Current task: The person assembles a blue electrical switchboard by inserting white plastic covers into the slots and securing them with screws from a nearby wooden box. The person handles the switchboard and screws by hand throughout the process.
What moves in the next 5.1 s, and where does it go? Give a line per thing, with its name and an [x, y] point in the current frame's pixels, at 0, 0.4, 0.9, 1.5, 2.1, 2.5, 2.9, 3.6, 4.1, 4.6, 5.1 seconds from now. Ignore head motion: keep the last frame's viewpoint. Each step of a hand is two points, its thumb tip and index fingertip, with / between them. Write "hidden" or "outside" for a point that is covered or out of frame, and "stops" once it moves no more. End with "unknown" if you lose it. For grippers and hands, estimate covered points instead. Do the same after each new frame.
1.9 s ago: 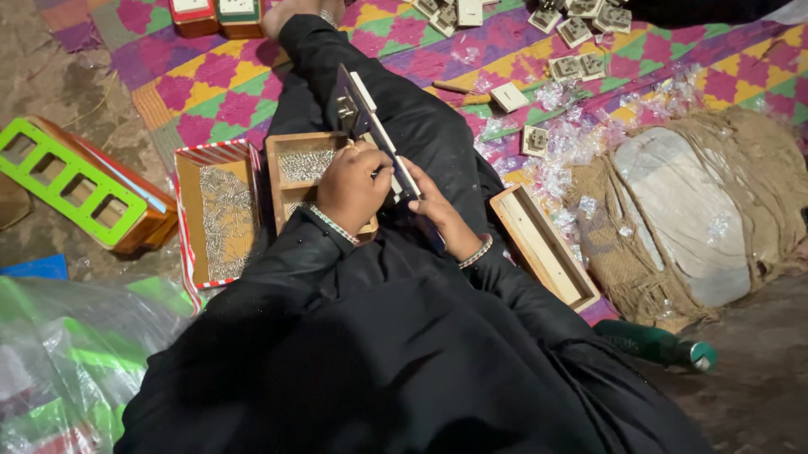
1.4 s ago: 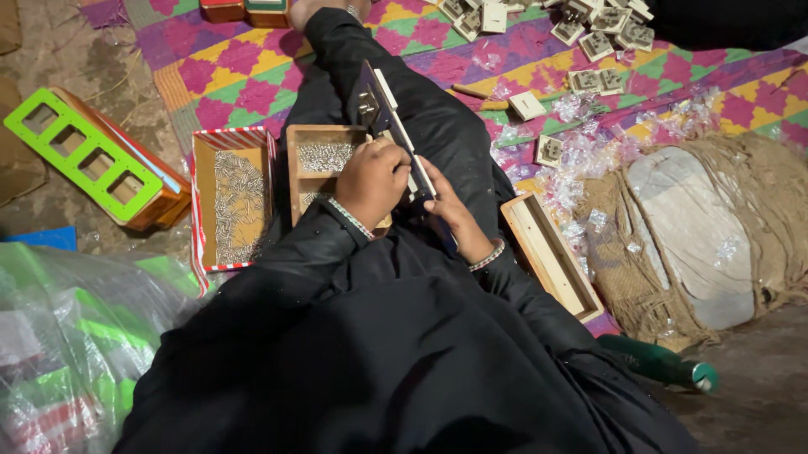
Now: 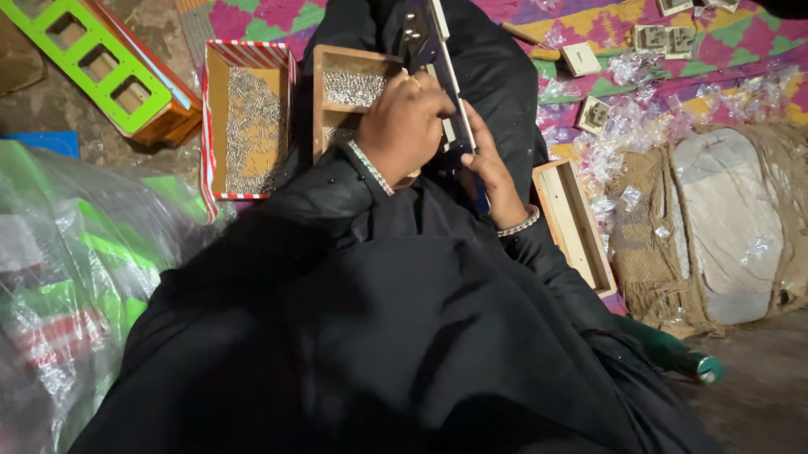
left hand: [431, 114]/[447, 114] [425, 112]/[440, 108] [434, 117]/[448, 121] [367, 94]/[387, 89] [355, 88]/[353, 87] [350, 88]/[350, 86] [391, 98]/[393, 95] [427, 120]/[431, 114] [426, 125]/[428, 120] stops
right hand: [468, 158]/[457, 103] [466, 158]/[456, 103] [465, 159]/[457, 102] [469, 159]/[461, 102] [473, 157]/[461, 99] [480, 156]/[468, 99] [485, 154]/[469, 99] [490, 154]/[460, 111] [494, 154]/[450, 123] [491, 156]/[456, 120] [494, 155]/[458, 121]

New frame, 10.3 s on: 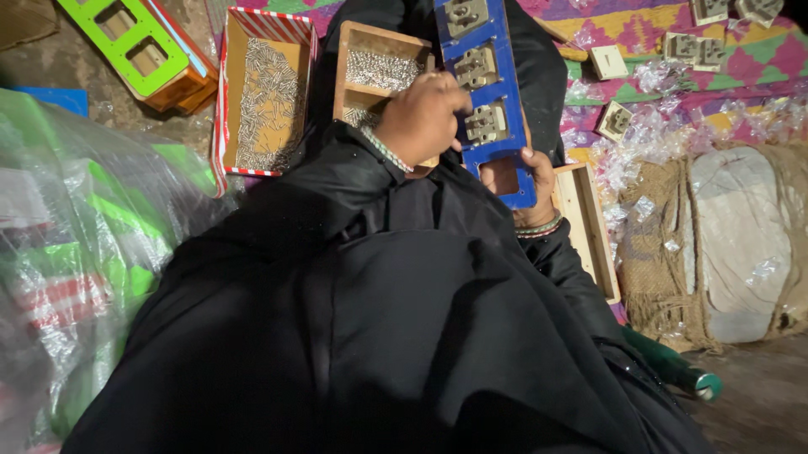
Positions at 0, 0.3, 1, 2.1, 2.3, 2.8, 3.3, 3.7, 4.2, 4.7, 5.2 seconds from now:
left hand: [449, 114]/[463, 111] [398, 45]/[402, 40] [386, 56]/[387, 53] [487, 134]/[486, 131] [490, 138]/[487, 135] [487, 135]/[486, 132] [489, 132]/[487, 132] [492, 130]/[497, 122] [495, 128]/[490, 125] [492, 132]/[500, 120] [495, 132]/[490, 124]
right hand: [526, 149]/[501, 101] [528, 149]/[510, 92] [529, 150]/[510, 87] [512, 149]/[506, 136] stops

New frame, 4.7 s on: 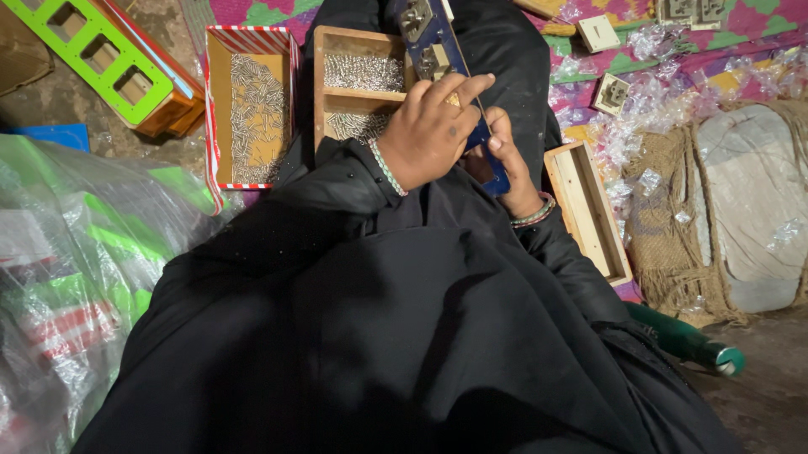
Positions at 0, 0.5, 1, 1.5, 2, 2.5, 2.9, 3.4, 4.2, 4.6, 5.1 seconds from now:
blue switchboard with white switches: [449, 81] [451, 83] [453, 83] [454, 84] [457, 83] [453, 81] [453, 80] [452, 84] [449, 84] [458, 86] [483, 66]
left hand: [469, 126]/[474, 113] [470, 125]/[464, 118] [477, 134]/[477, 127] [477, 136]/[478, 128] [476, 135]/[476, 131] [475, 134]/[479, 127] [473, 140]/[473, 133] [462, 132]/[471, 132] [459, 133]/[471, 128] [425, 88]/[434, 76] [371, 115]/[373, 112]
right hand: [492, 139]/[483, 124] [495, 139]/[485, 124] [498, 140]/[484, 131] [500, 142]/[486, 131] [499, 139]/[485, 128] [499, 137]/[486, 127] [499, 137]/[486, 124] [499, 139]/[487, 124] [496, 139]/[483, 125] [503, 138]/[488, 126] [490, 136]/[504, 108]

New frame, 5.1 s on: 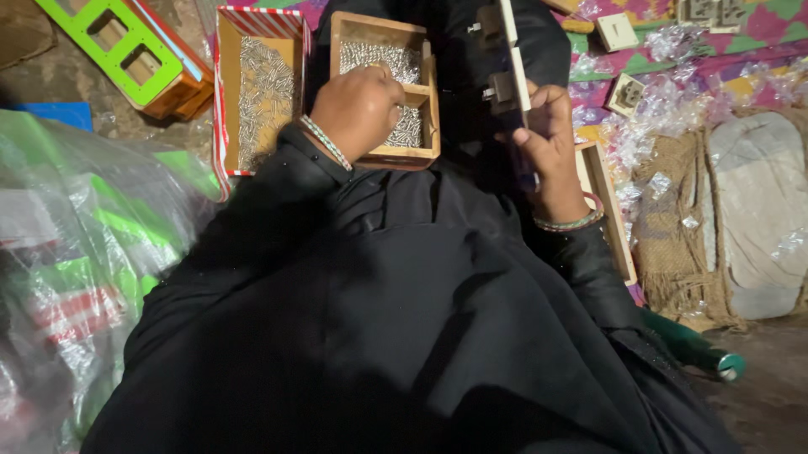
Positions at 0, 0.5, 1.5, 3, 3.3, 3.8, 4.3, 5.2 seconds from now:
blue switchboard with white switches: [513, 63] [507, 81] [506, 75] [498, 79] [497, 81] [501, 83] [511, 77] [519, 79]
left hand: [392, 108]/[395, 105] [406, 121]/[401, 115] [403, 121]/[396, 116] [403, 70]/[402, 69] [387, 51]/[385, 51] [396, 51]/[396, 46] [492, 128]/[486, 128] [497, 139]/[498, 126]
right hand: [515, 136]/[531, 108] [497, 169]/[523, 114] [515, 162]/[546, 112] [567, 129]/[493, 127] [568, 127]/[492, 127] [572, 129]/[496, 125] [580, 136]/[496, 131] [586, 147]/[500, 133]

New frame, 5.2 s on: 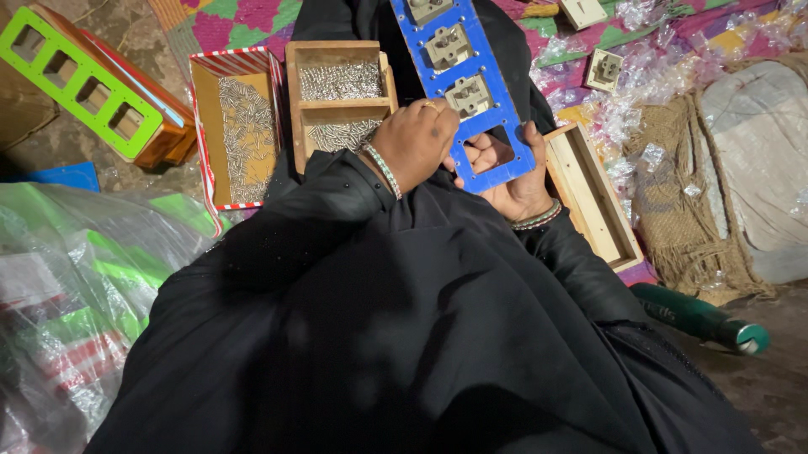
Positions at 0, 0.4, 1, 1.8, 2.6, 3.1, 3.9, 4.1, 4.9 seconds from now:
left hand: [452, 132]/[450, 119] [453, 136]/[456, 127] [459, 125]/[453, 120] [458, 122]/[450, 111] [458, 124]/[451, 109] [457, 123]/[451, 111] [456, 122]/[450, 111] [453, 120]/[453, 111] [426, 117]/[424, 111]

